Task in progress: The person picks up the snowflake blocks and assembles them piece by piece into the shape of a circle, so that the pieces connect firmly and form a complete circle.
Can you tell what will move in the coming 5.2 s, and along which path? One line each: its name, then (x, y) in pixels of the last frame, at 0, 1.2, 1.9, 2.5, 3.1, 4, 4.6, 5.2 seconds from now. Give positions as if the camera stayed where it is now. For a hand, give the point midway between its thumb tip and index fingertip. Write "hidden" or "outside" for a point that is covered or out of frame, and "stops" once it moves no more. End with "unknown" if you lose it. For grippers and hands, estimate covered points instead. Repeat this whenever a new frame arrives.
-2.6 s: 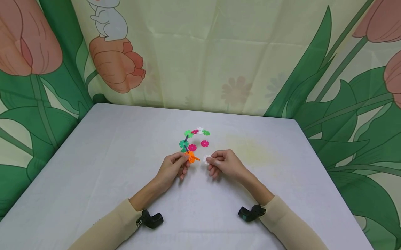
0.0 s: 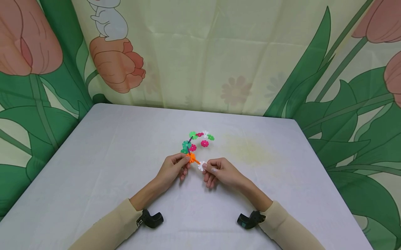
multicolored snowflake block chain: (190, 140) (189, 140) (190, 141) (190, 136) (187, 131) (187, 130) (188, 132) (190, 134)
white snowflake block: (202, 166) (202, 166) (202, 167) (200, 162) (193, 158) (193, 156) (194, 157) (195, 159)
right hand: (204, 173) (204, 174) (204, 174) (201, 169) (200, 163) (198, 162) (204, 165) (203, 165)

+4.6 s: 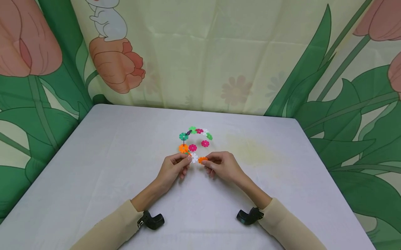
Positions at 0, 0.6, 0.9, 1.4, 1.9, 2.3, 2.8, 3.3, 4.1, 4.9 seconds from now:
white snowflake block: (194, 158) (195, 159) (194, 160) (194, 160) (194, 160) (194, 160) (194, 161) (194, 160) (185, 152) (182, 151)
orange snowflake block: (202, 160) (202, 161) (201, 161) (201, 160) (200, 161) (200, 161) (200, 163) (199, 161) (191, 155) (189, 154)
left hand: (193, 161) (194, 162) (193, 163) (193, 163) (192, 163) (193, 164) (193, 165) (193, 163) (186, 158) (183, 156)
right hand: (204, 165) (203, 166) (203, 167) (204, 166) (203, 165) (204, 166) (203, 167) (202, 166) (195, 161) (188, 154)

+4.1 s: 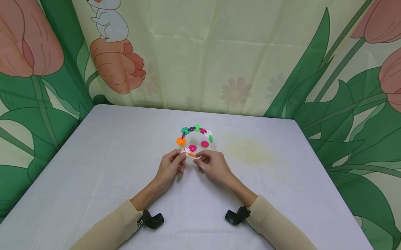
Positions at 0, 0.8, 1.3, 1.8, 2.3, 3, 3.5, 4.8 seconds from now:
teal snowflake block: hidden hidden (195, 154) (199, 160) (198, 161) stops
right hand: (196, 161) (188, 154) (196, 162) (201, 165) (201, 167) stops

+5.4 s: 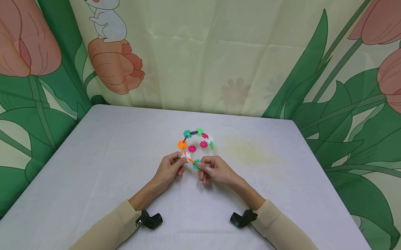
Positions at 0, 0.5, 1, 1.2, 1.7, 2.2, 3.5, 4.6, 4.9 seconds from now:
multicolored snowflake block chain: (194, 133) (193, 130) (190, 126) (185, 123) (186, 123) (187, 124) (193, 129) stops
white snowflake block: (186, 157) (185, 153) (179, 146) (176, 144) (176, 145) (176, 146) (180, 147) stops
orange snowflake block: (191, 160) (190, 156) (185, 151) (181, 149) (181, 149) (181, 150) (185, 153) stops
teal snowflake block: (197, 165) (196, 160) (191, 155) (187, 152) (188, 153) (188, 153) (191, 157) stops
pink snowflake block: (192, 149) (192, 149) (192, 149) (192, 149) (193, 148) (197, 151) (199, 158) stops
right hand: (200, 171) (199, 167) (196, 159) (196, 153) (194, 149) (199, 154) (201, 162) stops

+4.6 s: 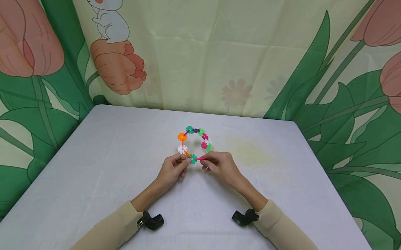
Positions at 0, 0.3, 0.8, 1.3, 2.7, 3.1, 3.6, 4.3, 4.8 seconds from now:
pink snowflake block: (204, 145) (204, 145) (204, 145) (204, 145) (204, 145) (207, 146) (217, 152) (206, 158) (203, 159)
right hand: (203, 163) (202, 164) (201, 165) (201, 163) (208, 149) (213, 146) (219, 156) (209, 163) (207, 165)

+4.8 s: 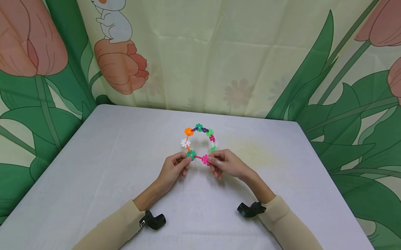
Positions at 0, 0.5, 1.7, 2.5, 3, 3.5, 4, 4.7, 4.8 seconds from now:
pink snowflake block: (206, 160) (205, 161) (204, 160) (204, 160) (204, 159) (201, 158) (198, 160) (201, 163) (201, 162)
left hand: (192, 161) (193, 161) (192, 161) (192, 162) (193, 162) (196, 161) (196, 164) (198, 166) (199, 166)
right hand: (210, 165) (210, 166) (210, 166) (208, 166) (207, 166) (205, 164) (201, 166) (212, 150) (211, 151)

